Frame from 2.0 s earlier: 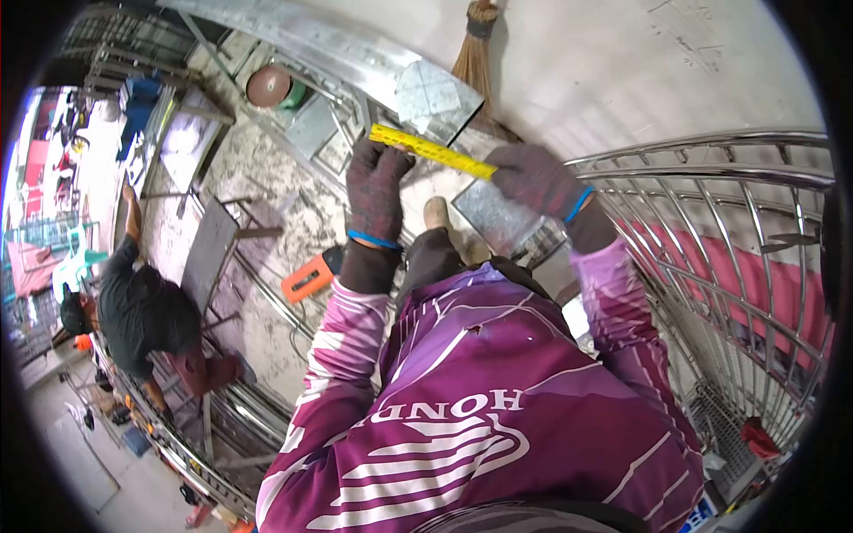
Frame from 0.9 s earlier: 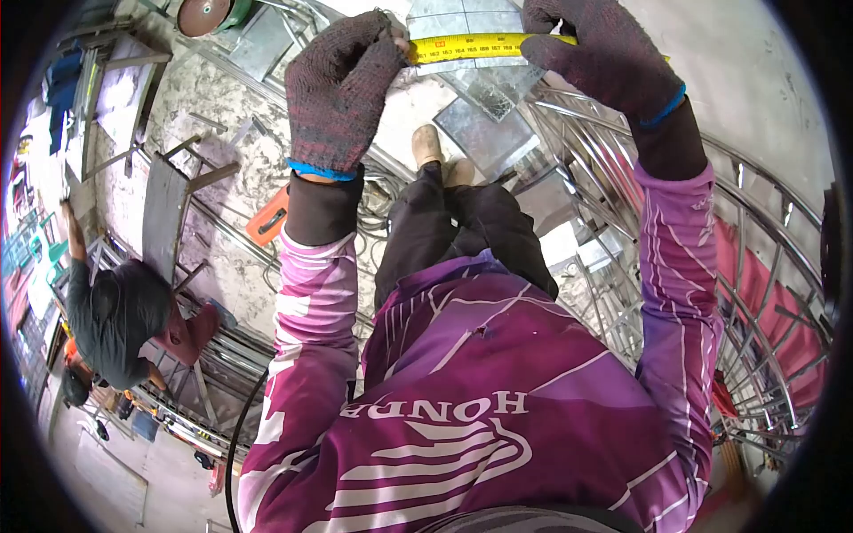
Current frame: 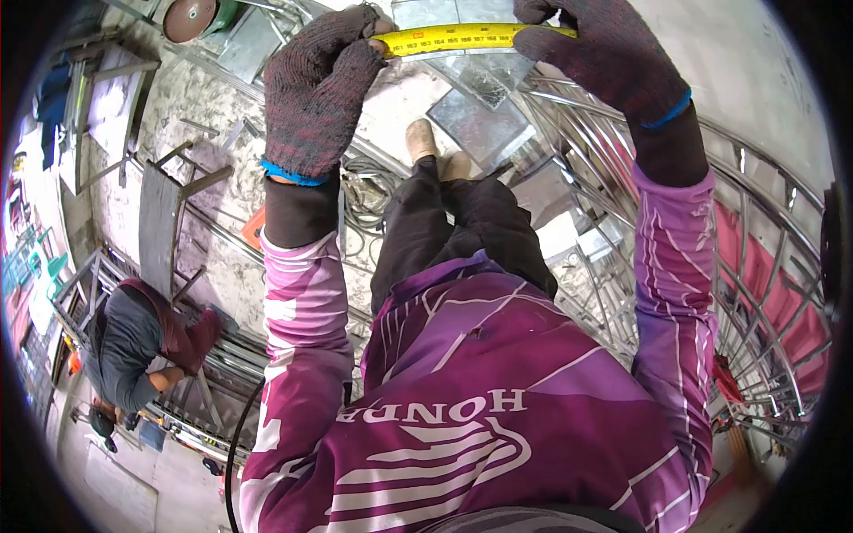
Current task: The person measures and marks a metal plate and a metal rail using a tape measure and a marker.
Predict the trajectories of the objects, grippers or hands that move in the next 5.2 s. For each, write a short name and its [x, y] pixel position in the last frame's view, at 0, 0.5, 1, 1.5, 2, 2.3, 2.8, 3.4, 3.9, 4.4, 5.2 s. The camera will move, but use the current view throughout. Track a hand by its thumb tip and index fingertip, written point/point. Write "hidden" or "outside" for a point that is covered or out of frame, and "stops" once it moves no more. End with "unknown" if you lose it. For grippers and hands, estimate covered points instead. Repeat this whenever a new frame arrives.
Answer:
yellow measuring tape strip: [460, 37] [474, 38] [482, 37] [480, 35] [497, 37] [503, 38] [505, 40] [523, 41] [531, 49] [525, 48] [524, 48]
left hand: [375, 43]/[373, 22] [385, 44]/[383, 23] [388, 41]/[385, 20] [401, 42]/[395, 21] [408, 37]/[406, 18] [413, 37]/[411, 18] [412, 38]/[410, 19] [436, 41]/[438, 17] [440, 44]/[438, 24] [434, 47]/[427, 25] [431, 50]/[431, 24]
right hand: [516, 45]/[547, 18] [526, 43]/[534, 17] [548, 57]/[560, 29] [545, 50]/[564, 30] [549, 48]/[569, 23] [554, 51]/[561, 17] [552, 52]/[576, 24] [570, 35]/[570, 22] [589, 61]/[589, 36] [583, 52]/[579, 33] [595, 60]/[605, 51]

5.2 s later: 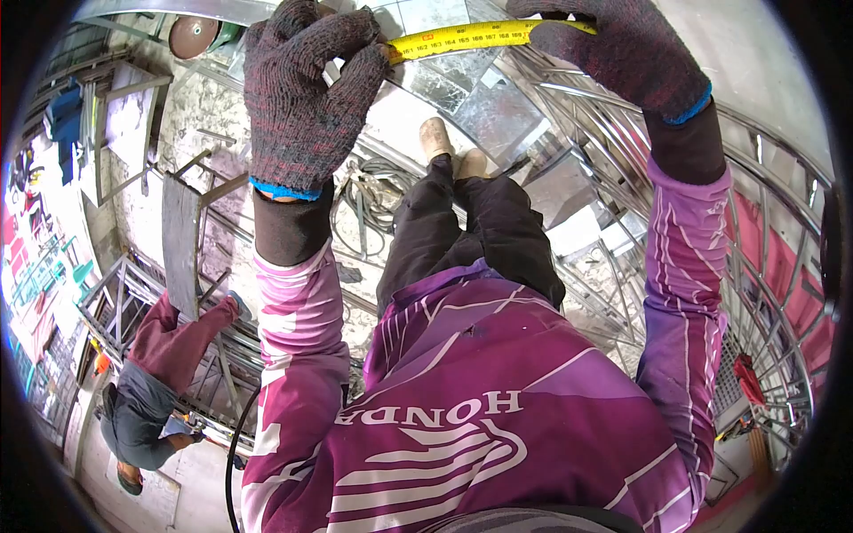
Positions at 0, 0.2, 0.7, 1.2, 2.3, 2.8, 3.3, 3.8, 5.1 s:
yellow measuring tape strip: [471, 36] [472, 35] [474, 36] [477, 37] [480, 38] [481, 39] [485, 41] outside [176, 8]
small metal plate with cross lines: [404, 16] [404, 16] [404, 16] [404, 16] [404, 16] [404, 16] [404, 16] [404, 16] [541, 26]
left hand: [381, 53]/[374, 28] [385, 53]/[378, 27] [384, 54]/[377, 30] [384, 50]/[378, 26] [389, 53]/[385, 27] [392, 53]/[387, 26] [395, 50]/[387, 29] [205, 77]/[212, 57] [146, 151]/[148, 143]
right hand: [554, 36]/[561, 23] [560, 36]/[571, 24] [551, 36]/[538, 11] [557, 44]/[551, 18] [568, 50]/[564, 22] [561, 43]/[565, 25] [549, 44]/[539, 18] outside [562, 19]/outside

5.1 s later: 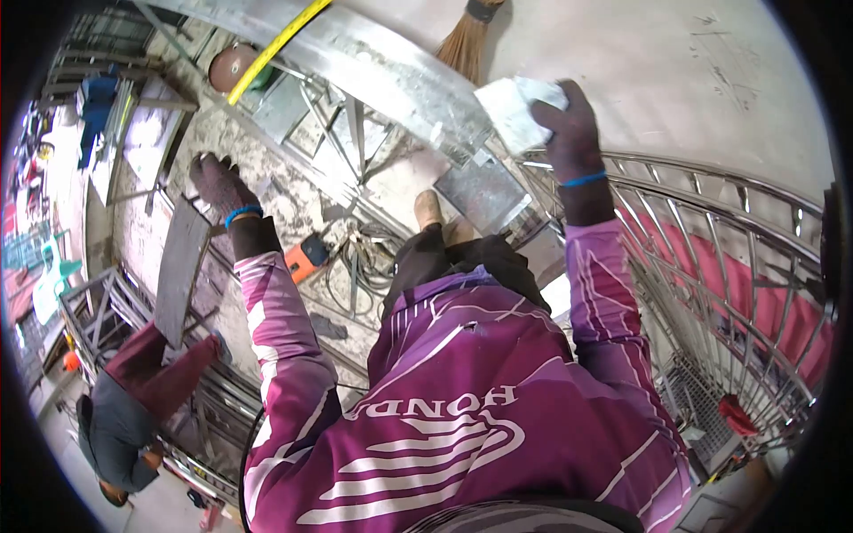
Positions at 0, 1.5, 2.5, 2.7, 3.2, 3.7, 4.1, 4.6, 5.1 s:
small metal plate with cross lines: [520, 112] [495, 238] [364, 438] [369, 447] [399, 457] [414, 445] [436, 454] [445, 461] [412, 504]
large rectangular metal plate with two holes: hidden [412, 406] [412, 406] [412, 406] [412, 406] [412, 406] [422, 420] [441, 475] [421, 513]
left hand: [204, 154]/[203, 149] [413, 372]/[416, 372] [361, 446]/[357, 436] [370, 455]/[366, 448] [397, 465]/[400, 459] [413, 448]/[416, 442] [438, 456]/[437, 454] [444, 464]/[448, 459] [404, 510]/[413, 502]
right hand: [532, 107]/[537, 92] [503, 236]/[495, 233] [353, 442]/[357, 441] [358, 451]/[364, 453] [350, 455]/[352, 451] [402, 410]/[402, 406] [417, 421]/[415, 423] [428, 478]/[423, 480] [403, 515]/[402, 514]

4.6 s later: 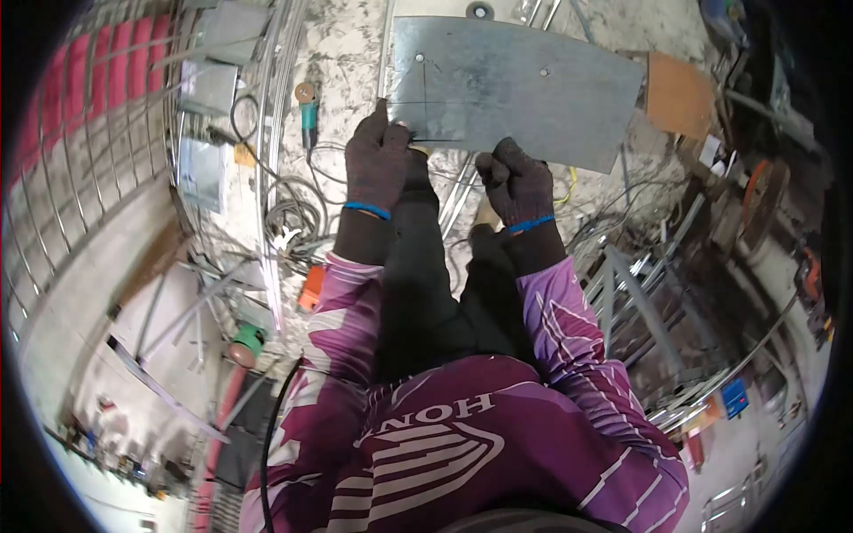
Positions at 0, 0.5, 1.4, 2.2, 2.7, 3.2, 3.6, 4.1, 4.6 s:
small metal plate with cross lines: [424, 103] [384, 359] [216, 433] [207, 453] [192, 456] [190, 449] [197, 458] [194, 454] [204, 466]
large rectangular metal plate with two holes: [512, 88] [477, 309] [193, 421] [176, 440] [162, 442] [159, 435] [164, 445] [159, 442] [173, 456]
left hand: [395, 125]/[392, 111] [366, 390]/[345, 342] [249, 449]/[223, 451] [235, 467]/[221, 463] [219, 465]/[210, 466] [218, 467]/[208, 468] [225, 471]/[214, 470] [226, 479]/[215, 475] [234, 478]/[224, 480]
right hand: [503, 145]/[508, 166] [458, 381]/[467, 375] [242, 427]/[232, 420] [216, 444]/[210, 441] [204, 448]/[199, 447] [207, 434]/[199, 433] [212, 445]/[202, 450] [208, 430]/[197, 430] [211, 454]/[206, 450]

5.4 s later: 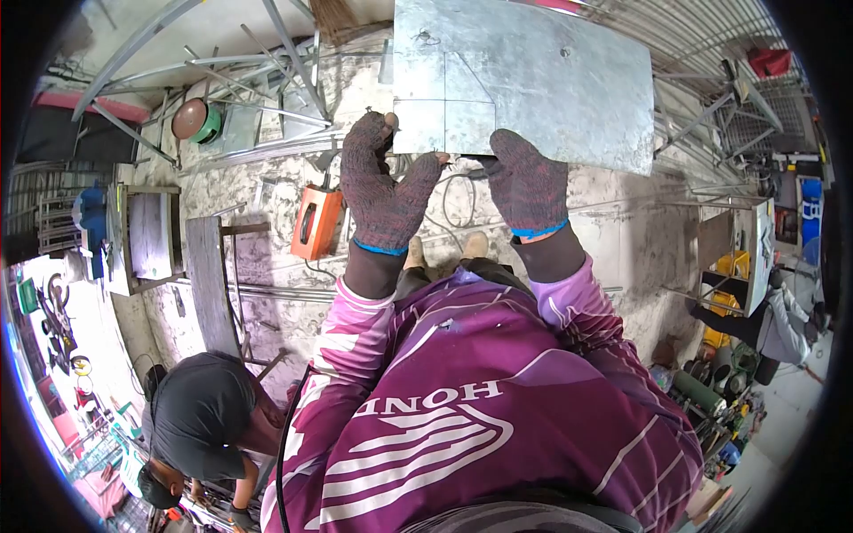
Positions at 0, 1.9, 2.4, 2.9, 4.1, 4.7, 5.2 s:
small metal plate with cross lines: [445, 103] [390, 31] [276, 68] [236, 135] [314, 161] [328, 159] [224, 90]
large rectangular metal plate with two holes: [525, 83] outside [282, 23] [226, 110] [303, 161] [315, 161] [207, 79]
white marker pen: hidden hidden hidden hidden hidden [304, 107] [279, 30]
left hand: [443, 157]/[385, 118] [375, 50]/[365, 49] [284, 83]/[293, 72] [243, 116]/[249, 122] [325, 155]/[313, 153] [339, 145]/[334, 148] [238, 77]/[243, 83]
right hand: [483, 152]/[487, 137] [421, 31]/[427, 19] [288, 41]/[288, 42] [255, 80]/[257, 81] [310, 110]/[314, 108] [307, 112]/[310, 108] [299, 31]/[294, 34]

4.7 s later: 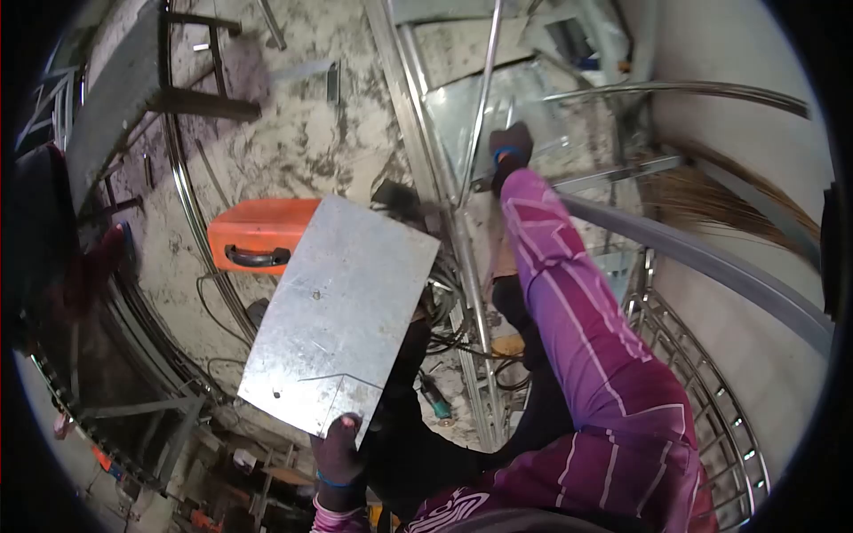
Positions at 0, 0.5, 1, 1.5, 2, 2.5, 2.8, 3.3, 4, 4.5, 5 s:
white marker pen: [509, 120] [717, 515] hidden hidden hidden hidden hidden hidden hidden hidden hidden
right hand: [499, 130]/[508, 132] outside unknown

